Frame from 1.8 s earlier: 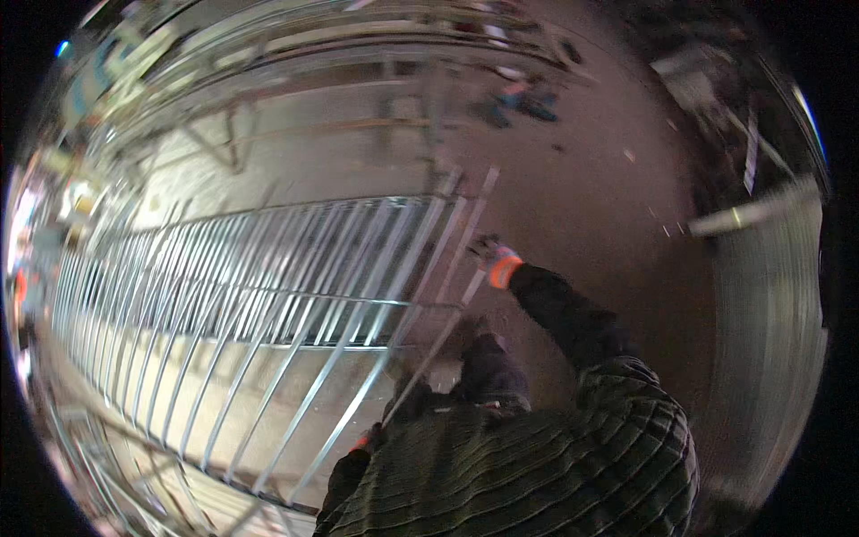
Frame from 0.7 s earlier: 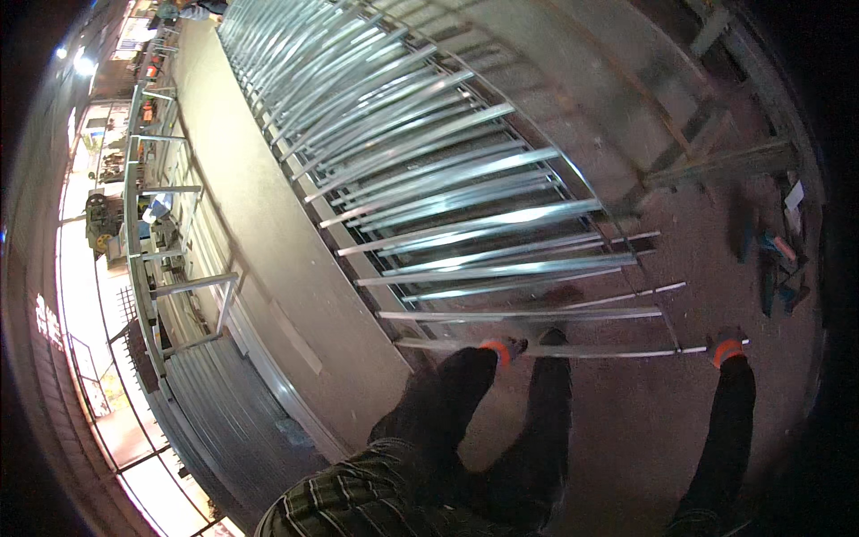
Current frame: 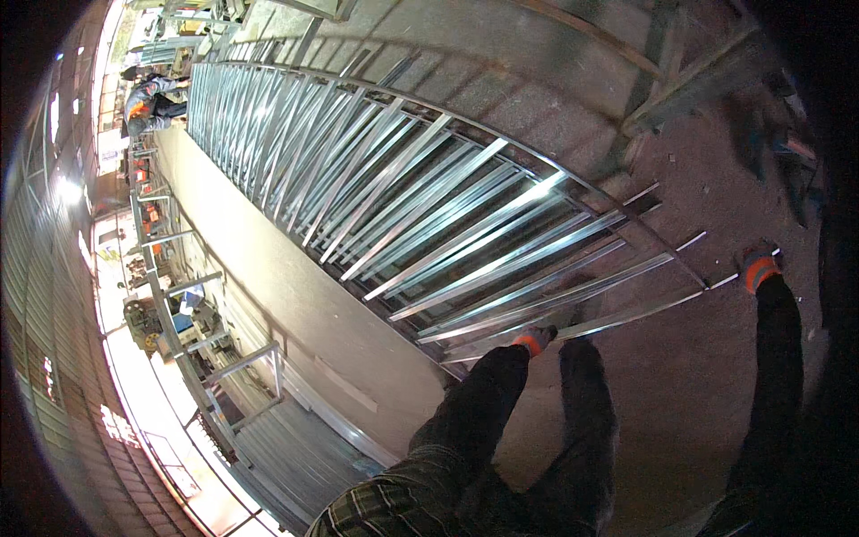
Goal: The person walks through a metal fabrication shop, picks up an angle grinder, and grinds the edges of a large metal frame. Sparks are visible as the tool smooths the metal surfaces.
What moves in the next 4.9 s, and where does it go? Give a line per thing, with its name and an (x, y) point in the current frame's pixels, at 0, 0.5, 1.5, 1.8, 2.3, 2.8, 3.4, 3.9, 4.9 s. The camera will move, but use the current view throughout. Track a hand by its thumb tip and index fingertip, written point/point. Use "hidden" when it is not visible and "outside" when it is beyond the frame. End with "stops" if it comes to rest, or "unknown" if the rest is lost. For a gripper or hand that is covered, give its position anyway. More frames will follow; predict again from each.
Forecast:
metal picket fence panel: (349, 181) (362, 181) (416, 201) (411, 208) (362, 54) stops
left hand: (555, 330)/(545, 334) (549, 329)/(542, 336) (544, 313)/(532, 311) (532, 331)/(527, 319) (429, 483)/(426, 477) (371, 410)/(380, 409) (295, 377)/(300, 373) (262, 329)/(269, 326) (194, 234)/(199, 236)
right hand: (745, 274)/(745, 263) (723, 251)/(724, 238) (569, 298)/(567, 295) (567, 326)/(569, 316) (674, 376)/(673, 367) (469, 336)/(482, 325) (310, 287)/(317, 281) (237, 241)/(245, 237) (174, 157)/(179, 153)

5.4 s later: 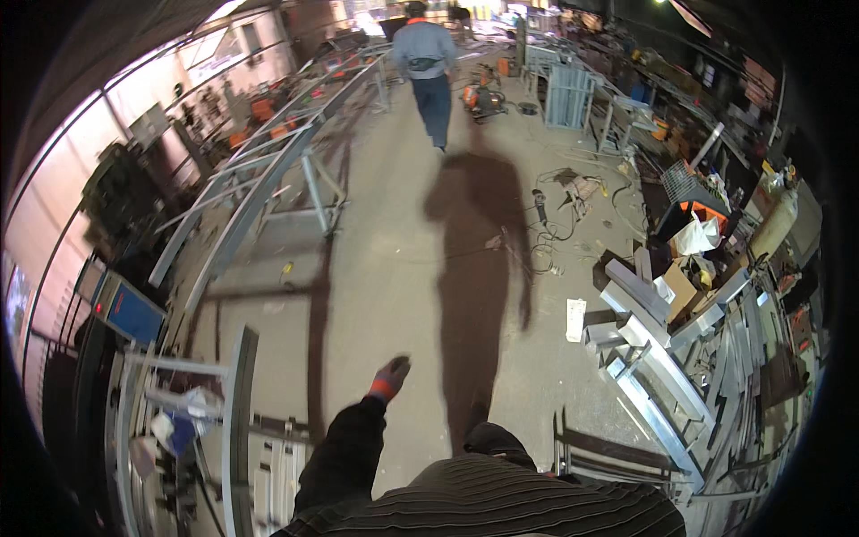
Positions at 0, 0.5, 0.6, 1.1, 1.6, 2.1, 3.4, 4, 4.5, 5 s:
corded angle grinder: (540, 205) (540, 205) (540, 205) (540, 205) (540, 217) (510, 144) hidden (495, 99) (566, 90) (544, 123)
left hand: (405, 369)/(405, 363) (367, 388)/(367, 397) (364, 341)/(365, 349) (388, 232)/(386, 240) (433, 199)/(434, 206) (486, 171)/(488, 180) (411, 108)/(411, 113) (490, 105)/(489, 107) (560, 108)/(551, 113) (536, 130)/(531, 132)
right hand: (534, 472)/(538, 476) (501, 277)/(504, 281) (500, 280)/(505, 283) (528, 250)/(538, 255) (533, 243)/(546, 247) (497, 172)/(497, 185) (516, 141)/(523, 151) (582, 175)/(589, 181) (586, 200)/(585, 203) (602, 192)/(607, 200)

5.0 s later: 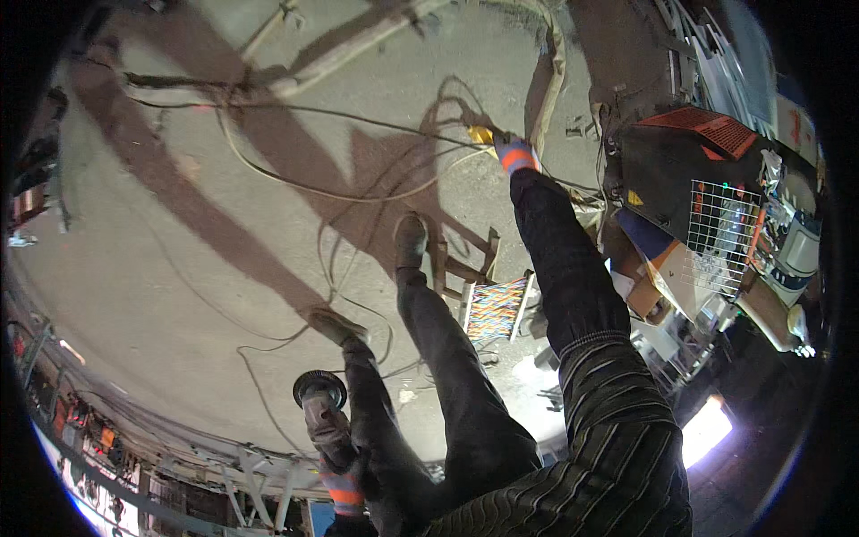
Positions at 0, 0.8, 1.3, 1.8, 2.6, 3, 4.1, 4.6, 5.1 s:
corded angle grinder: (329, 430) (358, 421) (351, 424) (334, 436) outside outside outside outside (142, 516)
yellow power strip: (487, 138) (488, 153) (431, 190) (432, 199) (416, 193) stops
left hand: (362, 455)/(342, 442) (389, 453)/(364, 437) (381, 456)/(357, 439) (362, 469)/(338, 450) outside (310, 511)/(315, 506) (172, 536)/outside (197, 529)/(196, 523) (233, 512)/(231, 505)
right hand: (489, 135)/(503, 138) (490, 160)/(497, 156) (427, 184)/(437, 183) (426, 194)/(436, 188) (426, 319)/(422, 295) (245, 441)/(229, 398) outside/(176, 535) (149, 535)/(148, 532) (136, 510)/(136, 503)

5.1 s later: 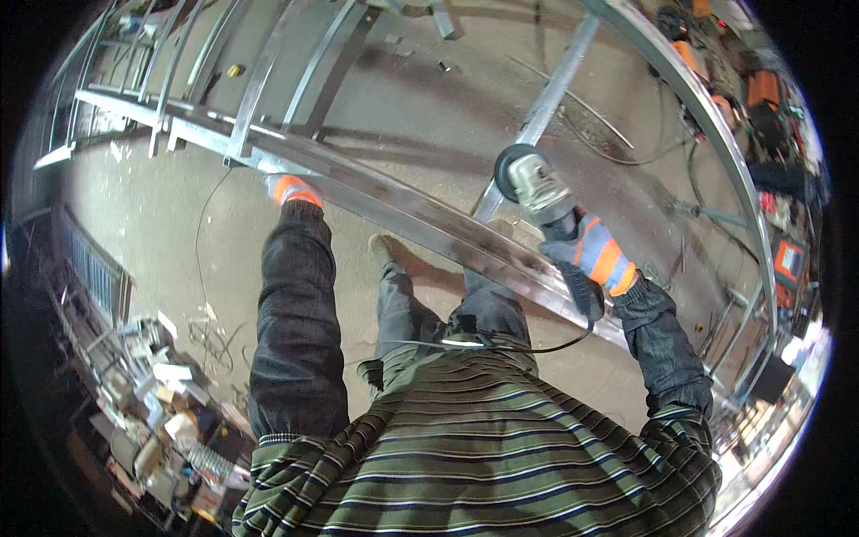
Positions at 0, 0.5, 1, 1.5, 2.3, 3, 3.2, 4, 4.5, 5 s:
corded angle grinder: (550, 215) (450, 211) (471, 215) (578, 281) (564, 271) (621, 302) (638, 323) (605, 305) (598, 298) (608, 298)
left hand: (265, 161)/(278, 149) (276, 180)/(286, 173) (289, 177)/(276, 181) (336, 203)/(350, 186) (346, 201)/(356, 191) (355, 193)/(346, 193) (388, 224)/(392, 209) (409, 236)/(402, 238) (425, 232)/(414, 234) (410, 246)/(412, 239)
right hand: (544, 248)/(553, 217) (453, 242)/(467, 208) (483, 248)/(494, 221) (588, 311)/(585, 282) (576, 302)/(575, 269) (627, 334)/(630, 303) (642, 348)/(644, 319) (614, 334)/(615, 304) stops

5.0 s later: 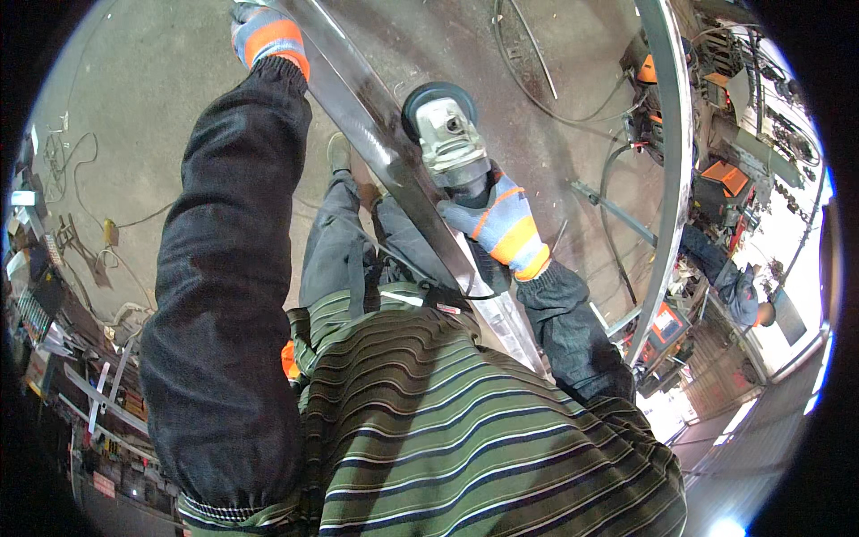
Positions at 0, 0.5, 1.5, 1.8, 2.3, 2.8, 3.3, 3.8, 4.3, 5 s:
corded angle grinder: (455, 154) (447, 151) (439, 151) (461, 185) (436, 140) (417, 115) (480, 223) (458, 186) (463, 192) (514, 298)
left hand: (242, 7)/(254, 17) (246, 14)/(260, 15) (243, 4)/(259, 14) outside/(265, 11) (246, 8)/(265, 12) (248, 10)/(269, 6) (248, 9)/(266, 5) (269, 18)/(258, 23) (262, 21)/(266, 24) (314, 65)/(314, 68)
right hand: (444, 205)/(468, 167) (441, 206)/(462, 173) (437, 197)/(465, 163) (453, 225)/(474, 195) (431, 197)/(457, 160) (418, 169)/(436, 136) (473, 263)/(496, 228) (454, 227)/(474, 193) (465, 233)/(478, 197) (506, 324)/(522, 291)

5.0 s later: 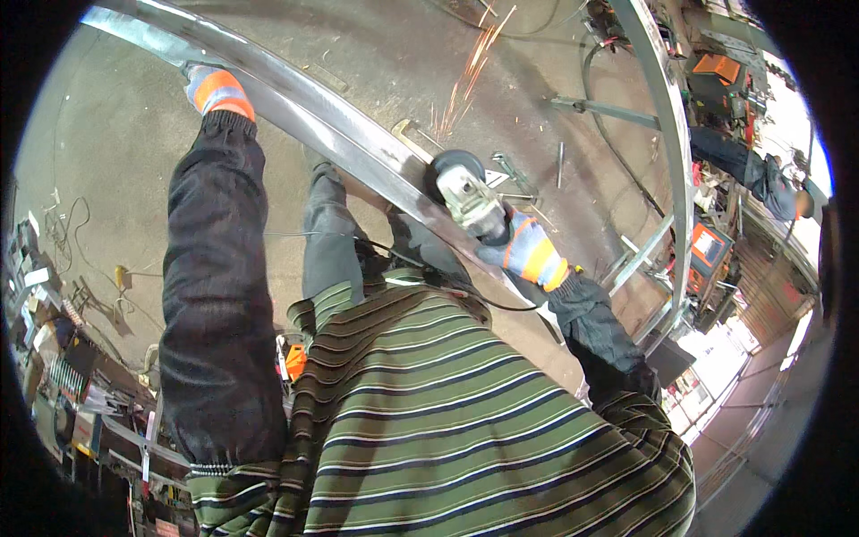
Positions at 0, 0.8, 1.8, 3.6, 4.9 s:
corded angle grinder: (474, 208) (459, 193) outside (510, 147) (357, 88)
left hand: (192, 55)/(201, 59) (189, 71)/(198, 63) (113, 23)/(131, 9) (395, 148)/(404, 117) (308, 96)/(341, 74)
right hand: (468, 242)/(487, 201) (464, 234)/(480, 189) (156, 2)/outside (476, 178)/(497, 157) (338, 324)/(347, 321)

